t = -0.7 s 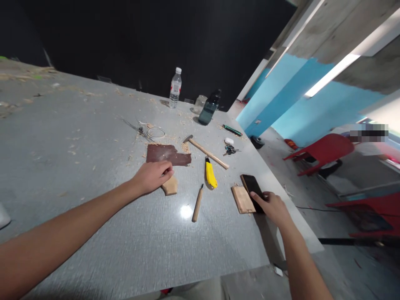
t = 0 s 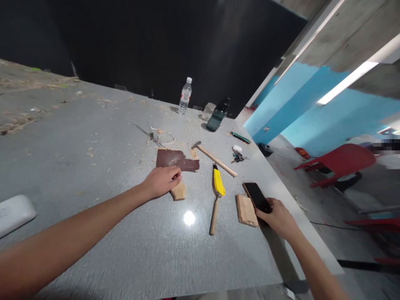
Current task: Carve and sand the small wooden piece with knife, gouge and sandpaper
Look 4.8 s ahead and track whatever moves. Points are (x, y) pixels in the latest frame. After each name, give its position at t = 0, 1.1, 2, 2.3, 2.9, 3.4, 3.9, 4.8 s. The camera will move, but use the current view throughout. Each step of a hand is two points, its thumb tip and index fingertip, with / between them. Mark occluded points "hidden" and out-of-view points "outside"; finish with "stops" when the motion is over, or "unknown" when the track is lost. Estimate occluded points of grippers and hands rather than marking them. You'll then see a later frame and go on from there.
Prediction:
black smartphone: (258, 198) hidden (194, 185) (195, 185) (196, 185) (255, 181) (269, 194) (264, 190)
left hand: (180, 176)/(177, 179) (186, 192)/(183, 183) (185, 184)/(179, 184) (184, 183)/(180, 185) (184, 183)/(180, 185) (182, 182)/(183, 181) stops

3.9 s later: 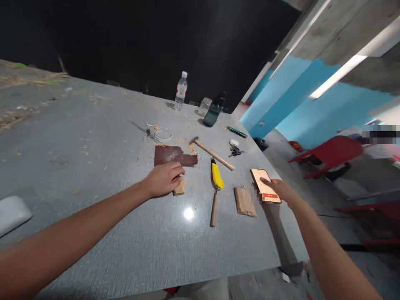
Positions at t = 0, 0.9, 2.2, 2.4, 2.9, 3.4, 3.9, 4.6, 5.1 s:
wooden-handled gouge: (214, 208) (214, 208) (204, 187) (203, 186) (206, 190) (207, 186) stops
right hand: (260, 177)/(267, 184) (256, 182)/(264, 172) (191, 179)/(188, 182) (191, 180)/(188, 182) (195, 184)/(193, 193) (192, 181)/(189, 183) (193, 183)/(192, 189) stops

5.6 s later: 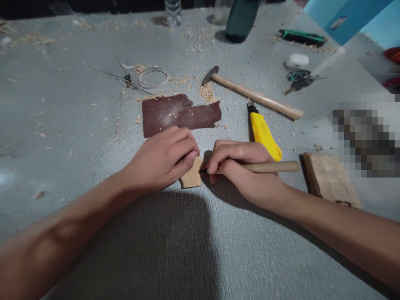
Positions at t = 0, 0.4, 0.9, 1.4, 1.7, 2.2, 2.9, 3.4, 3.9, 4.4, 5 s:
right hand: (217, 163)/(212, 178) (213, 162)/(202, 170) (213, 162)/(203, 174) (213, 162)/(202, 171) (217, 166)/(208, 178) (219, 165)/(216, 181) (214, 159)/(209, 169) (214, 161)/(209, 172) (213, 156)/(206, 163) (216, 160)/(211, 171) (210, 164)/(202, 170)

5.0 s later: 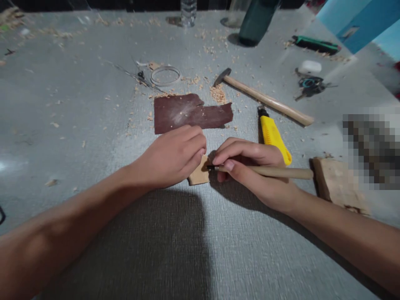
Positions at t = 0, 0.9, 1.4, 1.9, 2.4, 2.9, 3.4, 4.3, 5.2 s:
wooden-handled gouge: (259, 171) (256, 164) (257, 165) (262, 162) (264, 164) (264, 164) (262, 164) (264, 166) (253, 149)
left hand: (204, 150)/(199, 156) (206, 152)/(202, 157) (206, 152)/(202, 158) (207, 152)/(203, 158) (208, 154)/(203, 159) (207, 154)/(204, 158) (208, 153)/(203, 159) (208, 155)/(202, 161) (190, 147)/(198, 154)
right hand: (223, 163)/(215, 168) (225, 154)/(219, 160) (227, 157)/(220, 165) (232, 153)/(226, 161) (232, 156)/(234, 168) (224, 158)/(223, 152) (229, 161)/(221, 170) (225, 160)/(223, 172) (229, 149)/(232, 131)

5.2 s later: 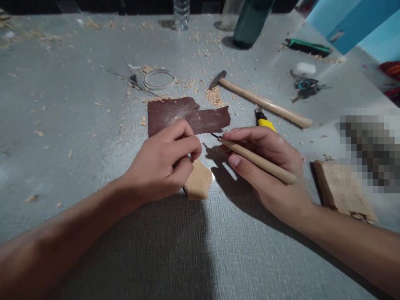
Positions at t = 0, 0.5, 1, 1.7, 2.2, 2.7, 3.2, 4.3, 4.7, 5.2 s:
small carved wooden piece: (198, 179) (196, 179) (197, 181) (196, 191) (201, 190) (201, 157) (198, 148) (213, 156) (213, 156) (209, 161)
wooden-handled gouge: (253, 157) (257, 161) (245, 155) (249, 155) (250, 152) (262, 145) (255, 148) (259, 153) stops
left hand: (186, 154)/(194, 162) (179, 151)/(194, 150) (190, 152)/(197, 148) (191, 183)/(216, 184) (195, 221)/(231, 166) (203, 180)/(219, 122) (199, 168)/(210, 113) (205, 174)/(226, 134) (206, 175)/(223, 132) (205, 183)/(213, 126)
right hand: (228, 157)/(230, 138) (234, 153)/(234, 143) (224, 156)/(225, 146) (229, 150)/(227, 143) (231, 149)/(229, 143) (242, 140)/(240, 134) (233, 142)/(228, 140) (226, 146)/(218, 152) (227, 148)/(218, 152) (229, 145)/(221, 144)

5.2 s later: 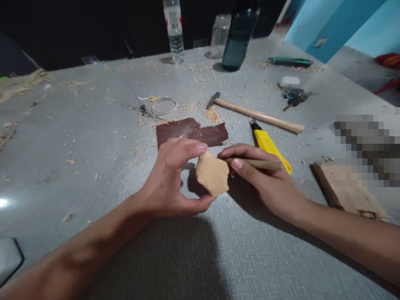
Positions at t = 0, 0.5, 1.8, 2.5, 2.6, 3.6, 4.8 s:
small carved wooden piece: (212, 173) (211, 177) (206, 173) (200, 160) (195, 155) (180, 139) (201, 163)
wooden-handled gouge: (251, 163) (242, 156) hidden (239, 152) (239, 152) (239, 152) hidden
dark red sandpaper sheet: (189, 133) (189, 133) (189, 133) (220, 101) (226, 105) hidden (226, 158)
left hand: (212, 193)/(210, 148) (210, 200)/(206, 149) (207, 190)/(199, 150) (201, 179)/(182, 139) (198, 175)/(176, 134) (189, 157)/(156, 122) (203, 188)/(186, 142)
right hand: (227, 158)/(221, 158) (238, 168)/(225, 139) (220, 148)/(217, 122) (258, 147)/(280, 93) (265, 149)/(293, 95) unknown

